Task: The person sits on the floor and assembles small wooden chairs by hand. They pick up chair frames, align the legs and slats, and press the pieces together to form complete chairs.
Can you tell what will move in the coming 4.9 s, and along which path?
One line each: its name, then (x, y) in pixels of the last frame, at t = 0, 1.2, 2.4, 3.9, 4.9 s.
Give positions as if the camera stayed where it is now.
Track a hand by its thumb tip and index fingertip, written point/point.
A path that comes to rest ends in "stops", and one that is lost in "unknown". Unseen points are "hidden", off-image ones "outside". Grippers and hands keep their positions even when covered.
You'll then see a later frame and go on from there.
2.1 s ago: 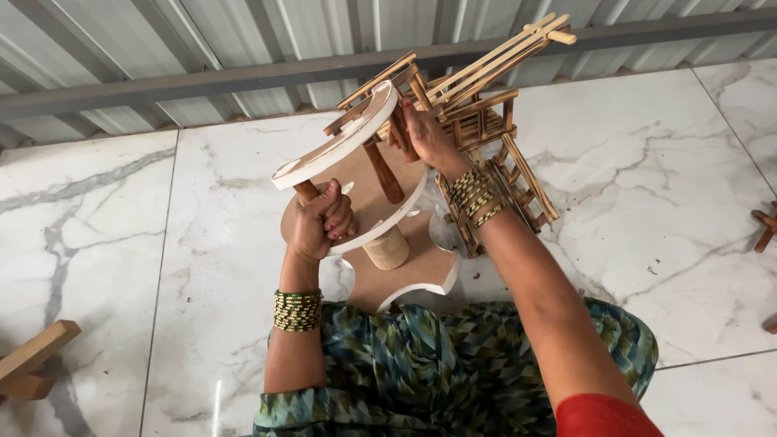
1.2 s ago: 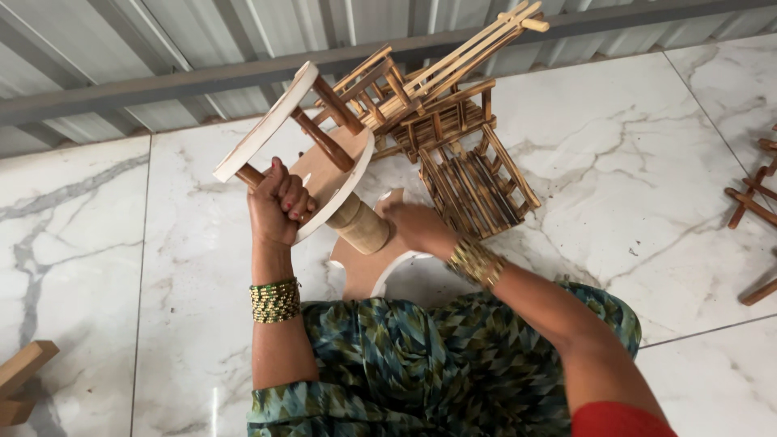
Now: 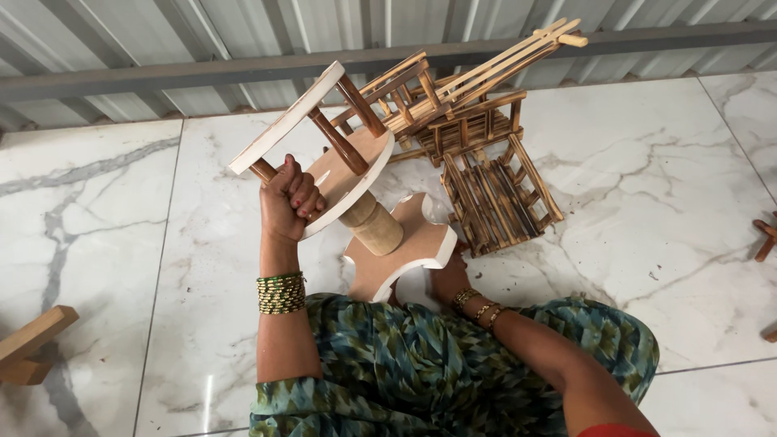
round pedestal chair with white edges: (344, 188) (381, 193) (334, 216) (346, 216) (337, 214)
small orange rag: hidden (436, 256) hidden hidden (406, 203)
left hand: (286, 154)/(286, 189) (350, 175)/(346, 190) (356, 220)/(352, 207) (379, 224)/(366, 207) (363, 222)/(347, 209)
right hand: (417, 276)/(421, 248) (415, 252)/(417, 264) (421, 249)/(426, 264) (399, 256)/(399, 243) (422, 213)/(412, 215)

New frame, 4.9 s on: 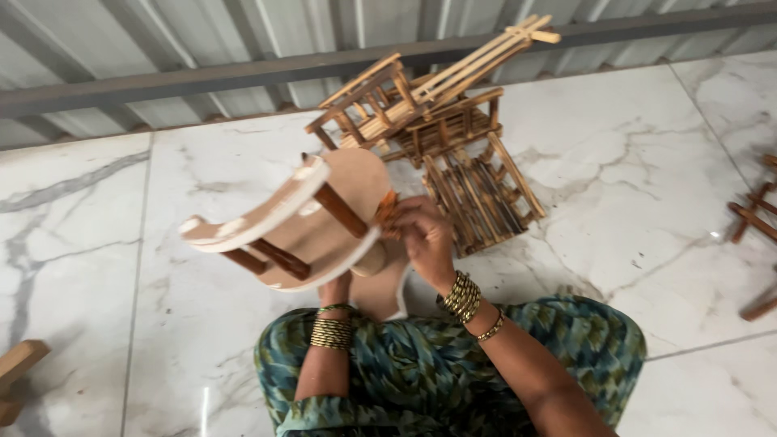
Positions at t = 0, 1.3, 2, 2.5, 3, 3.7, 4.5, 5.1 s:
round pedestal chair with white edges: (318, 225) (237, 177) (228, 179) stops
slatted wooden cart frame with long poles and crossbar: (407, 100) (407, 100) (407, 100) (406, 97) (412, 90) (399, 181) (396, 185) (418, 185)
small orange rag: (387, 212) (502, 205) (459, 230) (454, 225) (450, 210) (432, 196) (406, 175) hidden
left hand: (345, 232)/(328, 219) (189, 193)/(155, 203) (361, 185)/(310, 176) (383, 91)/(359, 92) (393, 87)/(369, 108) (380, 223)/(371, 248) (386, 250)/(383, 260) (413, 260)/(398, 268)
right hand: (405, 222)/(394, 224) (521, 212)/(519, 203) (483, 229)/(471, 223) (474, 220)/(464, 218) (464, 220)/(463, 214) (431, 199)/(428, 183) (417, 174)/(409, 176) (426, 172)/(425, 166)

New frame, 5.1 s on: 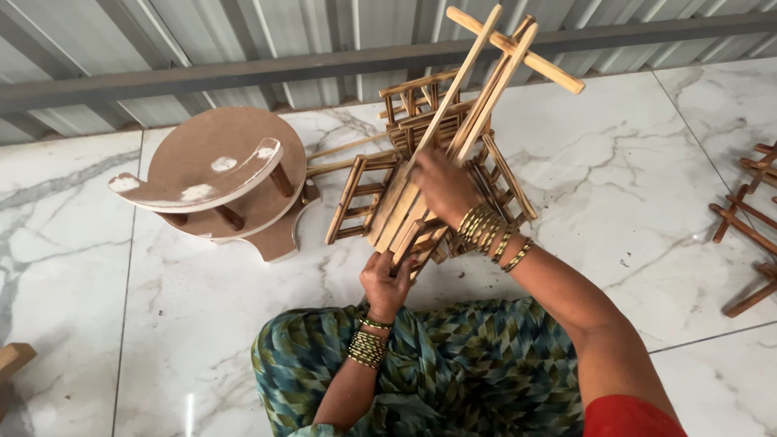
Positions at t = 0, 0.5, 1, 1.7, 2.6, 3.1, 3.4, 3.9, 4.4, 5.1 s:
slatted wooden cart frame with long poles and crossbar: (415, 185) (412, 185) (419, 185) (407, 180) (427, 192) (434, 208) (428, 192) (417, 200) (414, 188) (414, 177)
small orange rag: hidden hidden (500, 36) (440, 69) (515, 71) (513, 99) (431, 155) (478, 102) (494, 139) (460, 98)
left hand: (412, 258)/(397, 266) (413, 255)/(395, 269) (414, 254)/(393, 270) (403, 250)/(387, 265) (405, 255)/(386, 272) (372, 232)/(368, 228) (399, 239)/(359, 211) (442, 193)/(408, 166) (439, 196)/(404, 165) (428, 170)/(406, 126)
right hand: (424, 172)/(424, 166) (430, 111)/(432, 92) (505, 61)/(499, 58) (449, 102)/(431, 87) (541, 79)/(527, 66) (488, 138)/(483, 119) (407, 205)/(400, 182) (432, 206)/(416, 185) (500, 171)/(493, 123) (462, 120)/(459, 111)

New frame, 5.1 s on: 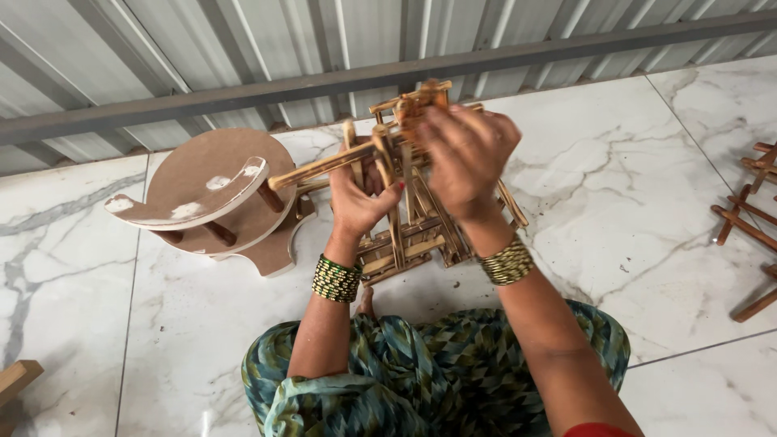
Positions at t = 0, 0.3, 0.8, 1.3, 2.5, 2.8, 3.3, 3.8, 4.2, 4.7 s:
small orange rag: (419, 112) (424, 107) (439, 120) (492, 86) (420, 148) (421, 205) (429, 204) hidden hidden hidden
left hand: (399, 181)/(377, 139) (410, 177)/(389, 140) (414, 177)/(395, 140) (413, 178)/(398, 150) (409, 166)/(395, 151) (408, 165)/(394, 150) (407, 166)/(394, 158) (408, 162)/(387, 140) (410, 162)/(389, 126) (409, 162)/(387, 140)
right hand: (424, 132)/(419, 124) (428, 146)/(419, 130) (457, 142)/(453, 112) (502, 119)/(502, 119) (421, 153)/(420, 149) (429, 197)/(425, 196) (434, 202)/(429, 200) (417, 185)/(409, 177) (420, 228)/(412, 228) (420, 208)/(417, 209)

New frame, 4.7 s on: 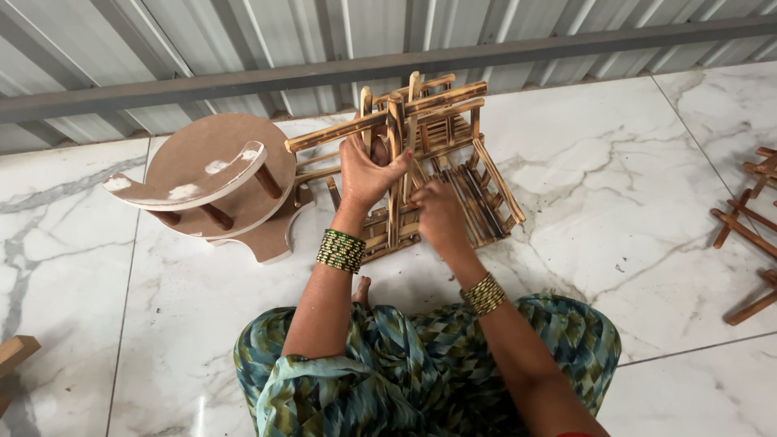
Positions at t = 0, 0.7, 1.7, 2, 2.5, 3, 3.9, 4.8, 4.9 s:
small orange rag: hidden hidden hidden hidden (437, 218) (435, 216) (432, 213) (431, 184) (440, 169)
left hand: (406, 151)/(385, 129) (410, 152)/(390, 139) (408, 151)/(387, 132) (408, 149)/(385, 129) (408, 150)/(387, 129) (410, 148)/(386, 129) (411, 155)/(381, 132) (391, 207)/(351, 176) (393, 207)/(358, 183)
right hand: (417, 199)/(414, 200) (408, 192)/(410, 188) (412, 215)/(408, 212) (416, 215)/(415, 202) (451, 207)/(448, 197) (416, 166)/(412, 160) (441, 205)/(441, 199) (446, 188)/(435, 175) (452, 179)/(446, 164)

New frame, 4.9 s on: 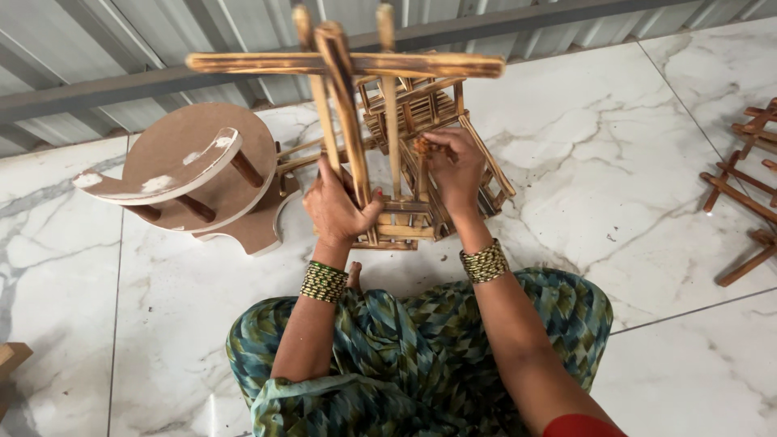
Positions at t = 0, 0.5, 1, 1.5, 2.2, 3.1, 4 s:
slatted wooden cart frame with long poles and crossbar: (370, 170) (347, 182) (349, 179) (341, 174) (324, 174) (328, 178) (324, 185)
small orange rag: (421, 146) (425, 159) (455, 161) (435, 157) (435, 170) (452, 168) (433, 166)
left hand: (376, 187)/(338, 165) (342, 180)/(311, 155) (349, 185)/(317, 155) (349, 178)/(316, 151) (332, 176)/(286, 148) (326, 184)/(269, 142) (313, 189)/(273, 154)
right hand: (434, 155)/(427, 140) (429, 164)/(426, 143) (464, 161)/(461, 153) (440, 158)/(438, 150) (445, 166)/(436, 158) (458, 169)/(449, 159) (442, 165)/(436, 153)

